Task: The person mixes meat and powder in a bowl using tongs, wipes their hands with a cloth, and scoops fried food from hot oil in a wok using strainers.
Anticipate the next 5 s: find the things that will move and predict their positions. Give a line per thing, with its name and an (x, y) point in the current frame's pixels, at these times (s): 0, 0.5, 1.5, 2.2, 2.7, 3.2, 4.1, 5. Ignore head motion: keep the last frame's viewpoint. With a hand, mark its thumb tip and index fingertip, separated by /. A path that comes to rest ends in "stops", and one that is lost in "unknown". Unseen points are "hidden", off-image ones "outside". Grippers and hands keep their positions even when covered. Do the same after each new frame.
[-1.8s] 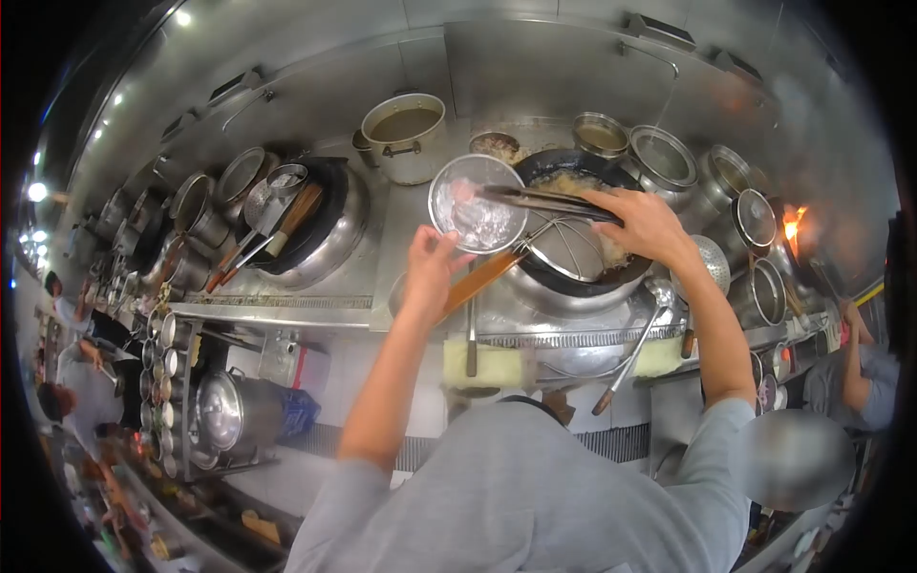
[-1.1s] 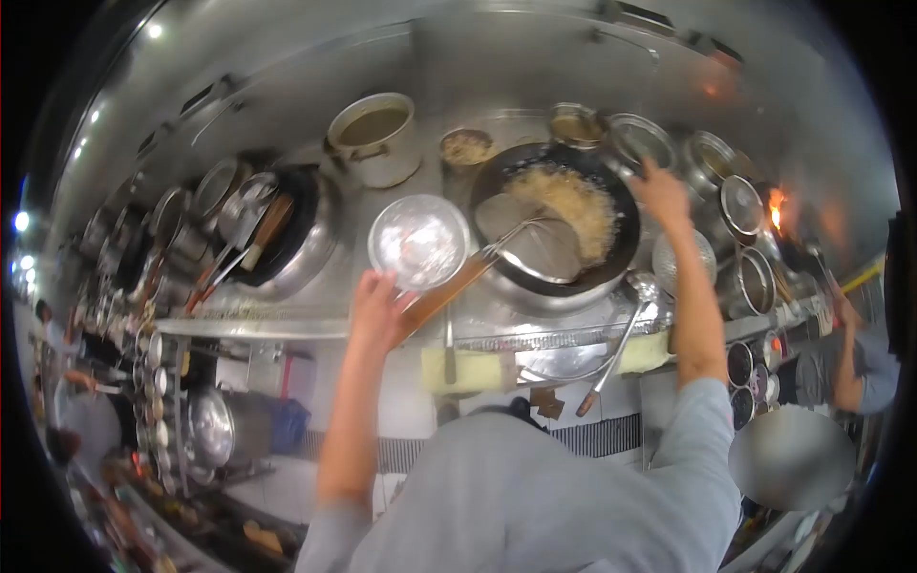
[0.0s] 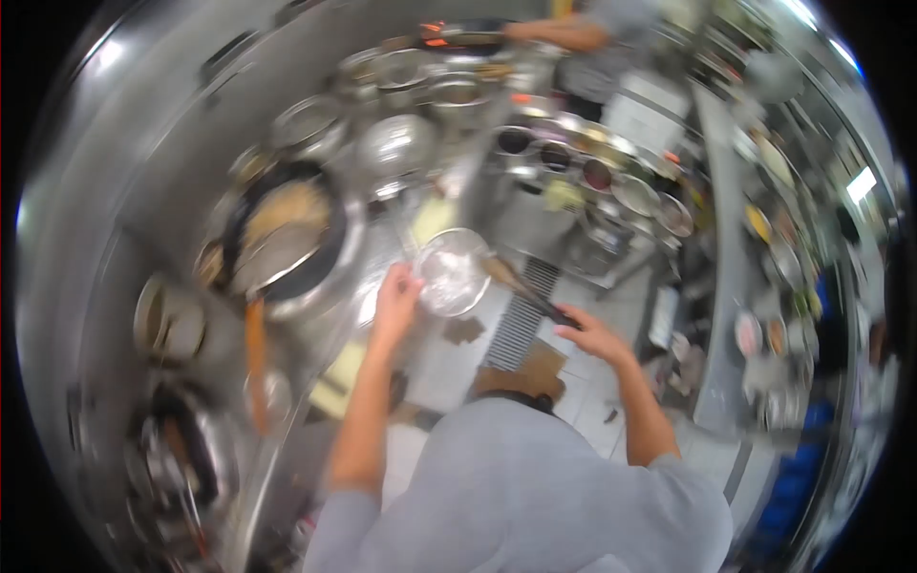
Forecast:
black-handled metal tongs: (530, 294) (708, 343) (787, 314) (730, 290) (766, 358) (766, 365) (776, 363) (764, 379)
steel bowl with powder residue: (453, 272) (674, 284) (764, 294) stops
left hand: (419, 281)/(410, 283) (669, 277)/(662, 273) (561, 312)/(557, 315) (530, 394)/(525, 396) (732, 328)/(727, 329) (744, 325)/(742, 321) (745, 326)/(742, 322) (735, 337)/(732, 335)
right hand: (555, 328)/(558, 305) (707, 373)/(703, 362) (780, 327)/(781, 333) (737, 320)/(734, 311) (771, 384)/(776, 373) (771, 391)/(777, 380) (783, 388)/(791, 373) (771, 406)/(783, 387)

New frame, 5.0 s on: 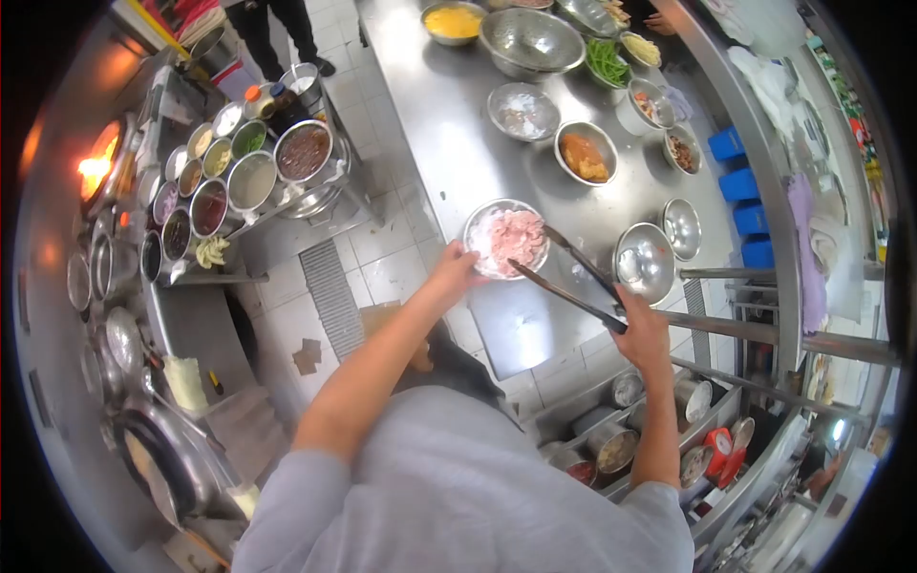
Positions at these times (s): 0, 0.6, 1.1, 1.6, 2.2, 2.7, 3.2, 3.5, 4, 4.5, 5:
black-handled metal tongs: (573, 284) (526, 200) (265, 427) outside (277, 570) (264, 541) (326, 532) (389, 500) (501, 439) (478, 429) (333, 533)
steel bowl of raw meat and powder: (506, 239) (525, 279) stops
empty steel bowl: hidden (246, 552) (246, 552) (246, 552) (246, 552) (246, 552) outside (222, 564) (643, 308) (678, 336) hidden
left hand: (478, 248)/(472, 250) (446, 275)/(446, 278) (333, 489)/(341, 491) (492, 513)/(493, 513) (421, 571)/(420, 568) (276, 571)/(279, 563) outside outside (598, 289)/(590, 279) (469, 433)/(462, 420) (434, 559)/(431, 559)
right hand: (613, 319)/(623, 278) (542, 258)/(548, 224) (311, 428)/(275, 405) outside (279, 567)/(264, 555) (276, 545)/(263, 526) (356, 546)/(350, 522) (425, 515)/(423, 486) (512, 461)/(519, 429) (494, 444)/(493, 411) (366, 532)/(348, 518)

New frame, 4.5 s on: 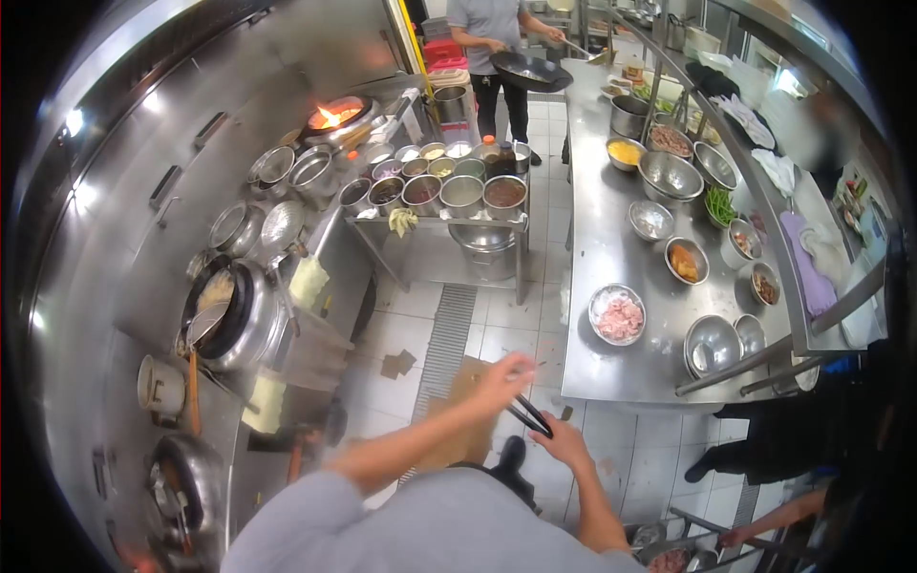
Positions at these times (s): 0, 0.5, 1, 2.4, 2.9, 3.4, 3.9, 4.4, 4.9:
black-handled metal tongs: (527, 413) (330, 432) (241, 531) (149, 516) (151, 515) (144, 513) (149, 532) (181, 553) (165, 543)
left hand: (530, 373)/(530, 364) (360, 570)/(357, 568) outside outside outside outside (160, 535)/(158, 539) (185, 558)/(188, 566) (169, 546)/(175, 554)
right hand: (532, 430)/(546, 408) (361, 446)/(359, 426) (251, 530)/(242, 516) (152, 515)/(148, 504) (150, 513)/(148, 507) (143, 506)/(140, 502) (135, 524)/(133, 524) (132, 499)/(132, 498) (144, 520)/(143, 521)

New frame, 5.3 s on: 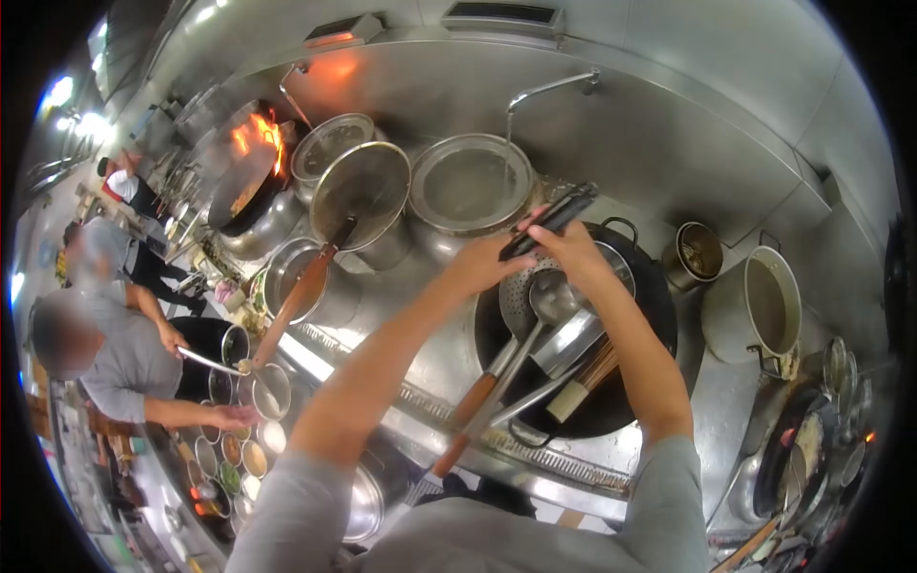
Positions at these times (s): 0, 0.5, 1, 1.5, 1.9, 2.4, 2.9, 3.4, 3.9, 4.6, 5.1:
black-handled metal tongs: (552, 219) (620, 257) (530, 219) (437, 366) (536, 549) (657, 555) (662, 550) hidden hidden hidden hidden
left hand: (527, 256)/(513, 243) (515, 127)/(514, 126) (476, 196)/(477, 177) (425, 358)/(432, 340) (521, 541)/(549, 543) outside (447, 556)/(450, 548) (538, 559)/(541, 552) outside outside outside
right hand: (534, 224)/(536, 213) (608, 235)/(607, 226) (518, 213)/(523, 206) (480, 383)/(476, 371) outside/(591, 543) (656, 567)/(665, 553) outside/(659, 560) outside outside outside outside

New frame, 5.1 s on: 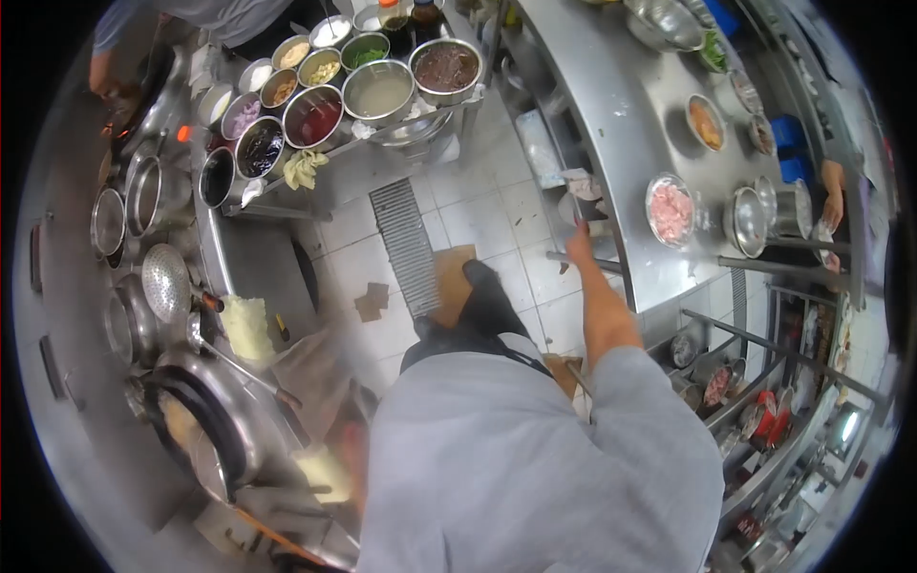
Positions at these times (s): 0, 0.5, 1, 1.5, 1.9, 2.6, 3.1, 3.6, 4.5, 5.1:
white cloth: (582, 185) (573, 184) (547, 178) (444, 328) (363, 537) (405, 561) (372, 529) outside (355, 560) (361, 509)
left hand: (357, 426)/(354, 419) (388, 449)/(387, 448) (408, 447)/(404, 440) (398, 443)/(388, 433) (400, 496)/(361, 504) outside/(379, 572) (357, 539)/(341, 537) outside (310, 543)/(291, 542) (315, 530)/(306, 492)
right hand: (567, 235)/(583, 215) (570, 179)/(577, 172) (525, 186)/(527, 163) (493, 311)/(489, 292) (339, 562)/(336, 548) (353, 553)/(331, 552) (341, 515)/(336, 505) (313, 534)/(295, 536) outside/(296, 566) (326, 521)/(314, 513)

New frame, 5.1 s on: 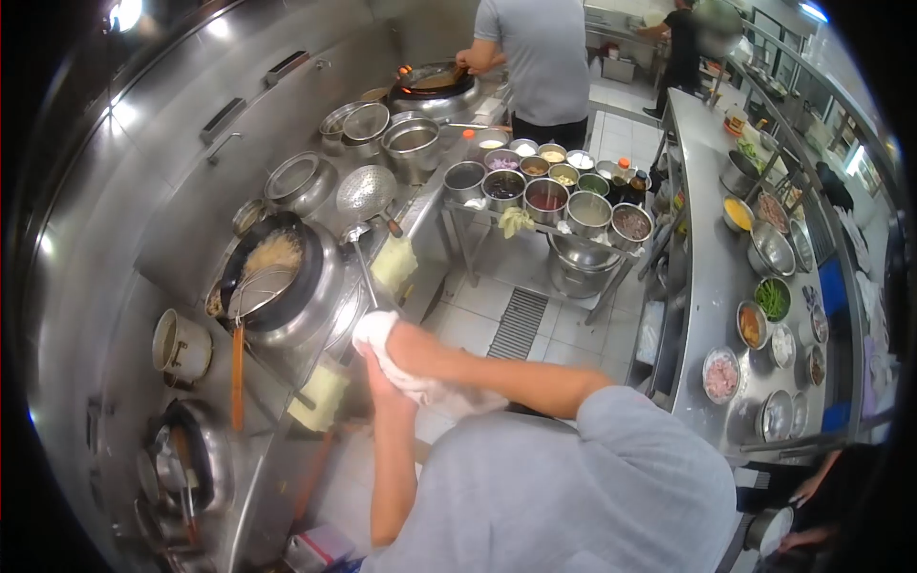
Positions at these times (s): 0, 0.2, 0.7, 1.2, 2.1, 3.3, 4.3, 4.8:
white cloth: (408, 370) (373, 355) (446, 309) (457, 345) hidden hidden hidden hidden
left hand: (359, 345)/(386, 325) (366, 347)/(373, 333) (375, 319)/(395, 303) (457, 319)/(449, 307) (449, 519)/(449, 518) (355, 490)/(351, 486) (358, 497)/(356, 498) (407, 505)/(404, 501)
right hand: (378, 347)/(374, 338) (412, 384)/(400, 375) (426, 320)/(412, 317) (451, 336)/(443, 329) (573, 371)/(571, 363) (294, 395)/(283, 378) (415, 290)/(416, 294) (412, 298)/(412, 300)

